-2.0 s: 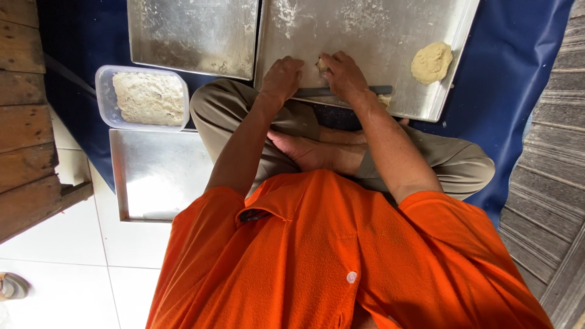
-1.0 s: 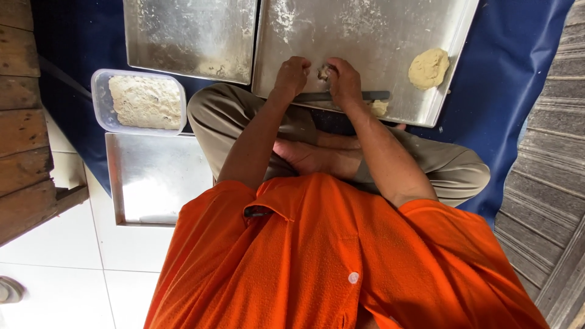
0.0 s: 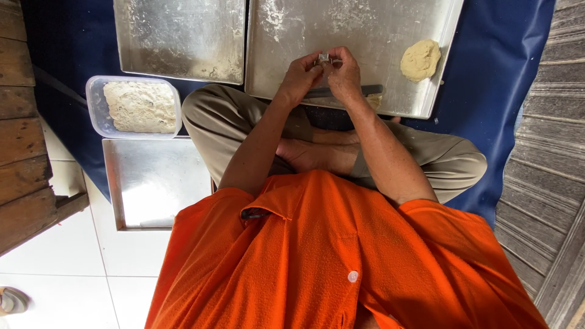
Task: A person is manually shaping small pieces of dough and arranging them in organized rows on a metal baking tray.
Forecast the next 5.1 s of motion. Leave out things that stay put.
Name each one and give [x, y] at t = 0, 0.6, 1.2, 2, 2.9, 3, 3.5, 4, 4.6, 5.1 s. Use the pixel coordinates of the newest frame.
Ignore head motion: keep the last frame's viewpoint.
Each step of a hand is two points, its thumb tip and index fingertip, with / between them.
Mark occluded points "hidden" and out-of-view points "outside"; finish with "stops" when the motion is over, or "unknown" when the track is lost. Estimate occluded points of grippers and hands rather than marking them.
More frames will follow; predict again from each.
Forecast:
metal star cookie cutter: [324, 58] [324, 58] [326, 57] [318, 55] [284, 68] [283, 67] [284, 63] [287, 62] [285, 62] [280, 64]
star-shaped dough piece: [322, 60] [325, 58] [329, 58] hidden [322, 37] [336, 22] outside outside outside outside
left hand: [320, 70]/[322, 53] [316, 60]/[323, 48] [321, 65]/[319, 51] [312, 53]/[316, 47] [276, 61]/[279, 56] [276, 59]/[278, 52] [278, 49]/[279, 44] [281, 46]/[282, 43] [279, 48]/[281, 44] [274, 43]/[276, 46]
right hand: [323, 64]/[327, 57] [334, 51]/[324, 49] [327, 61]/[326, 50] [340, 60]/[337, 52] [325, 53]/[323, 35] [337, 40]/[337, 22] outside outside outside outside

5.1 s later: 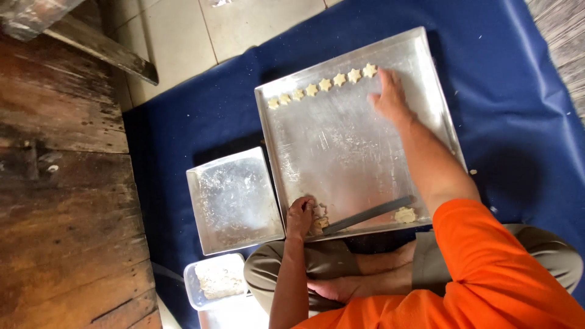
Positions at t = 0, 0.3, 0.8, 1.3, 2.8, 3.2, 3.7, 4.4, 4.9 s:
metal star cookie cutter: [320, 210] [316, 236] [334, 289] [380, 307] [380, 307] [380, 307] [380, 307] [380, 307] hidden
dark gray rolling pin: [367, 215] [367, 215] [367, 215] [367, 215] [367, 215] [367, 215] [370, 214] [398, 165] [417, 193]
small lump of dough: [321, 223] hidden hidden hidden [364, 225] [376, 224] [311, 229] [303, 224] [352, 211]
thin ragged dough scrap: [405, 216] [405, 216] [405, 216] [404, 222] [377, 230] [399, 216] hidden hidden [451, 195]
left hand: [309, 199]/[312, 198] [323, 204]/[317, 192] [343, 220]/[334, 206] [329, 222]/[331, 215] [371, 236]/[373, 223] [382, 234]/[383, 224] [321, 230]/[314, 227] [306, 220]/[313, 227] [338, 209]/[335, 188]
right hand: [372, 96]/[378, 69] [368, 150]/[366, 137] [429, 201]/[425, 199] [409, 223]/[415, 215] [371, 234]/[371, 226] [401, 215]/[391, 213] [410, 204]/[404, 198] [440, 192]/[441, 190] [349, 225]/[347, 210]

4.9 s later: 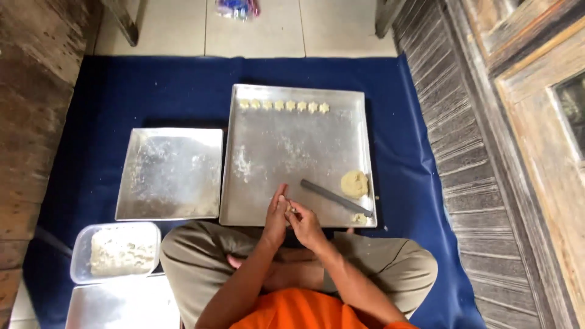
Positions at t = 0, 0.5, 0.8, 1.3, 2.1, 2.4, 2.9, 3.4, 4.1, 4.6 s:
small lump of dough: [290, 207] [295, 204] [289, 200] [297, 198] [298, 193] [298, 186] [294, 195] [295, 187] [285, 196] [288, 202]
left hand: [282, 197]/[282, 185] [293, 202]/[292, 198] [290, 198]/[292, 193] [294, 202]/[291, 194] [291, 191]/[292, 188] [293, 185]/[292, 181] [289, 192]/[290, 190] [286, 190]/[291, 189] [282, 199]/[283, 201] [279, 200]/[285, 197]
right hand: [286, 215]/[287, 203] [303, 203]/[301, 200] [294, 205]/[289, 193] [305, 195]/[298, 188] [305, 190]/[301, 193] [302, 191]/[301, 185] [298, 193]/[297, 191] [293, 195]/[300, 185] [289, 199]/[288, 188] [296, 193]/[302, 186]

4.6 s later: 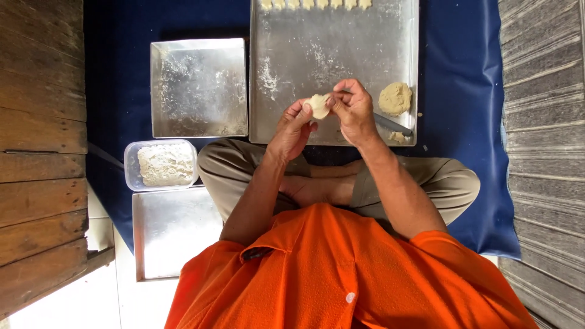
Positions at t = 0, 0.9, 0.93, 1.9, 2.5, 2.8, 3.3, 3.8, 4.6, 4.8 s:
small lump of dough: [319, 106] [314, 103] [315, 103] [313, 104] [313, 117] [312, 108] [312, 105] [324, 107] [316, 102] [313, 101]
left hand: [310, 104]/[316, 101] [303, 101]/[308, 94] [304, 100]/[308, 93] [298, 98]/[310, 96] [305, 112]/[310, 106] [301, 104]/[309, 105] [302, 101]/[312, 108] [321, 115]/[322, 96] [307, 102]/[314, 96] [307, 102]/[306, 91]
right hand: [328, 95]/[336, 87] [326, 94]/[325, 89] [327, 94]/[323, 88] [324, 99]/[319, 97] [309, 126]/[324, 124] [320, 106]/[319, 110] [308, 115]/[314, 127] [338, 99]/[328, 97] [327, 95]/[321, 90] [314, 107]/[311, 105]

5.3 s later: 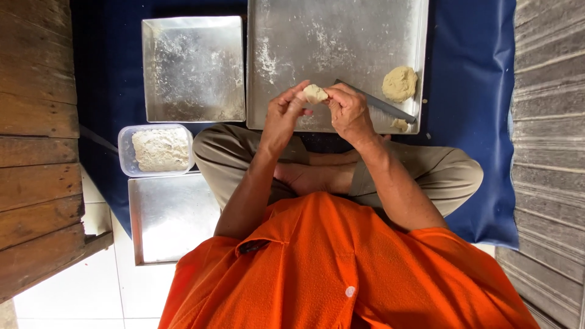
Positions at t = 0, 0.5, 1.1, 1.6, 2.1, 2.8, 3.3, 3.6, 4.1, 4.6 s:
metal star cookie cutter: hidden hidden hidden hidden [342, 118] hidden hidden hidden hidden [356, 116]
small lump of dough: [314, 94] [320, 95] [313, 98] [314, 104] [301, 105] [316, 106] [318, 97] [317, 99] [318, 105] [311, 108]
left hand: [304, 95]/[307, 81] [318, 101]/[317, 93] [309, 98]/[314, 96] [311, 104]/[314, 99] [300, 105]/[301, 94] [316, 106]/[316, 105] [309, 107]/[313, 92] [309, 103]/[308, 89] [311, 110]/[315, 91] [306, 100]/[311, 94]
right hand: [323, 94]/[319, 97] [323, 95]/[322, 88] [314, 101]/[319, 91] [327, 97]/[321, 96] [337, 123]/[339, 107] [318, 109]/[318, 104] [327, 99]/[325, 93] [335, 105]/[332, 94] [329, 103]/[328, 97] [358, 108]/[361, 94]

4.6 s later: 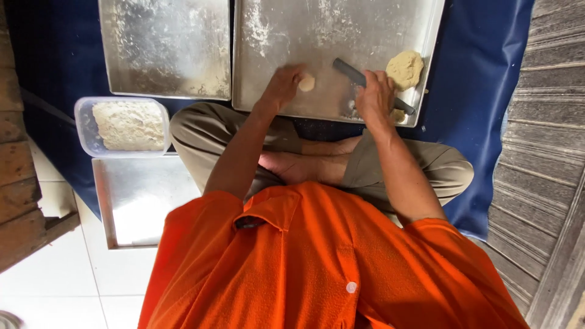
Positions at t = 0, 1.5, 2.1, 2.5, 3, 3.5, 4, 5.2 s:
dark gray rolling pin: [374, 88] [325, 74] [322, 84] [323, 71] [324, 68] [323, 83] [323, 90] [319, 71]
left hand: [301, 73]/[306, 66] [288, 94]/[288, 66] [298, 110]/[285, 82] [290, 87]/[287, 59] [277, 85]/[288, 54] [285, 105]/[287, 81] [291, 110]/[294, 88] [281, 81]/[291, 44]
right hand: [357, 88]/[363, 72] [312, 96]/[325, 64] [315, 109]/[322, 83] [317, 82]/[323, 59] [311, 85]/[323, 54] [316, 110]/[323, 82] [319, 110]/[331, 86] [317, 56]/[325, 34]

